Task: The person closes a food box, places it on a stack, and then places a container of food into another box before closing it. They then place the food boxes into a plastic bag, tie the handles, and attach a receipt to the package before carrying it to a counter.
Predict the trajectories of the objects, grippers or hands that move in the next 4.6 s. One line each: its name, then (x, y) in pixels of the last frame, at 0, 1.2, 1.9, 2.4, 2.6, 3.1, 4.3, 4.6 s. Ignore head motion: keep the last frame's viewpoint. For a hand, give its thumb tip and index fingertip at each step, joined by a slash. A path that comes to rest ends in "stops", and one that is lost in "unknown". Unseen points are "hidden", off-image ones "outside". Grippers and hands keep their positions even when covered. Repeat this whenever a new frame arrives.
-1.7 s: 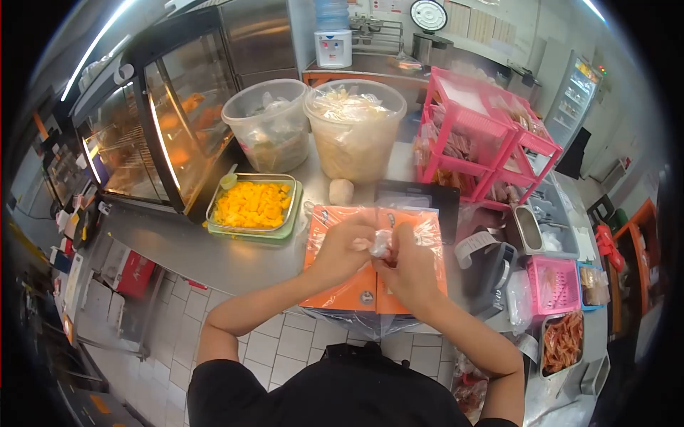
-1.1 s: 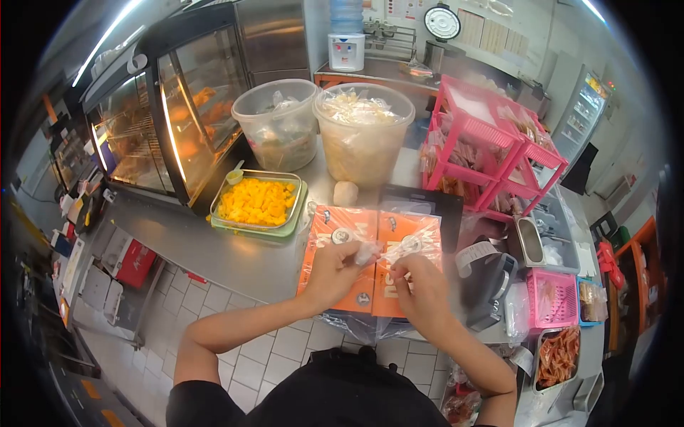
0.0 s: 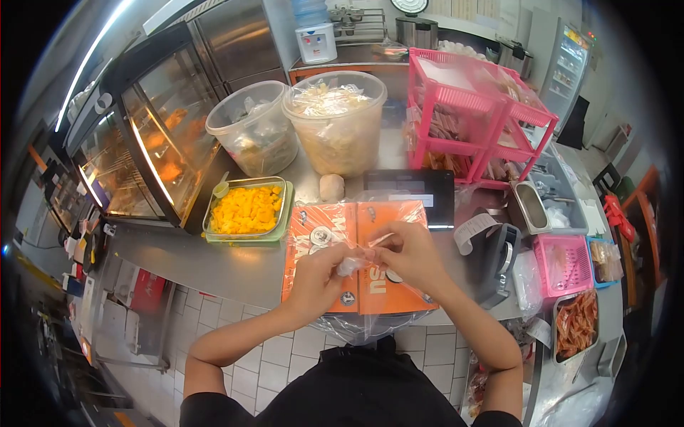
white paper receipt: (472, 231) (472, 231) (476, 226) (483, 316) (501, 332) (489, 333) (478, 337) (484, 340)
thin white zip tie: (379, 239) (368, 254) (368, 260) hidden hidden hidden hidden hidden
left hand: (351, 263)/(355, 255) (357, 232)/(354, 235) (282, 317)/(254, 286) (482, 337)/(470, 300) (489, 331)/(489, 320) (493, 331)/(496, 323) (496, 317)/(496, 321) (497, 313)/(499, 313)
right hand: (371, 251)/(369, 248) (384, 277)/(385, 275) (471, 232)/(484, 232) (477, 328)/(478, 321) (475, 350)/(474, 347) (501, 276)/(492, 281) (470, 383)/(465, 389) (474, 384)/(467, 390)

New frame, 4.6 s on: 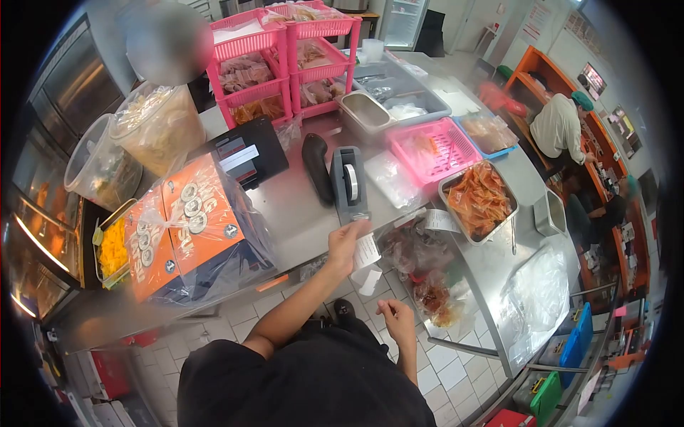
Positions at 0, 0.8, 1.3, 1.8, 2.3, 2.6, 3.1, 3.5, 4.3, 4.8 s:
clear plastic bag of orange food boxes: (195, 233) (195, 233) (195, 233) (195, 233) (195, 233) (195, 233) (195, 233) (195, 233) (195, 233) (205, 243)
white paper receipt: (366, 254) (325, 312) (163, 262) (166, 256) (166, 256) (166, 256) (166, 256) (166, 256) (166, 256) (192, 266)
strip of clear tape: (376, 275) (330, 292) (161, 248) (171, 247) hidden hidden hidden hidden hidden hidden
strip of clear tape: hidden hidden hidden hidden hidden (354, 201) (374, 259) (369, 265) (176, 272) hidden
left hand: (362, 222)/(366, 222) (272, 307)/(277, 311) (118, 273)/(124, 274) (139, 280)/(132, 280) (303, 308)/(301, 302) (342, 218)/(369, 227) (360, 220)/(368, 221) (357, 221)/(368, 221) (137, 290)/(126, 282) (171, 320)/(177, 286)
right hand: (379, 302)/(380, 311) (369, 308)/(374, 308) (213, 224)/(234, 222) (242, 227)/(265, 215) (376, 206)/(378, 217) (358, 201)/(360, 209) (379, 288)/(379, 293) (372, 285)/(373, 292) (224, 251)/(237, 230) (157, 234)/(180, 233)

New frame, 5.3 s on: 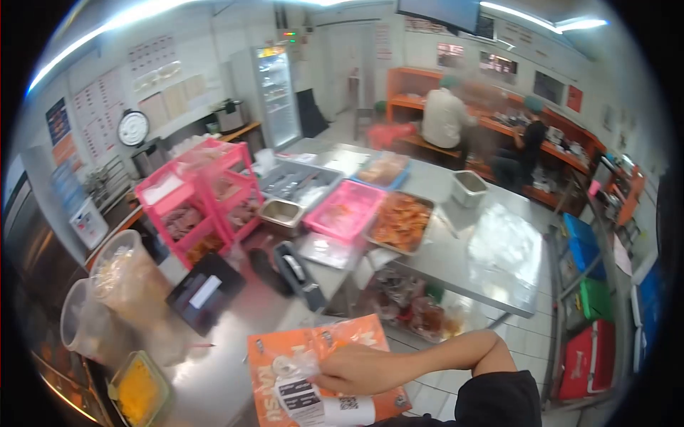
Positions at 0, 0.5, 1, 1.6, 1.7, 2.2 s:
clear plastic bag of orange food boxes: (326, 376) (584, 344) (617, 243) (593, 201) (581, 185) (544, 146)
white paper receipt: (315, 406) (594, 346) (633, 246) (596, 196) (587, 181) (552, 141)
thin white zip tie: hidden hidden hidden (614, 198) (602, 182) (562, 138)
left hand: (252, 376)/(274, 343) (471, 352)/(474, 354) (576, 263)/(571, 254) (563, 206)/(562, 216) (556, 191)/(557, 203) (525, 156)/(527, 164)
right hand: (315, 384)/(338, 386) (604, 331)/(601, 345) (639, 237)/(640, 245) (604, 169)/(607, 177) (593, 156)/(595, 165) (553, 122)/(552, 128)

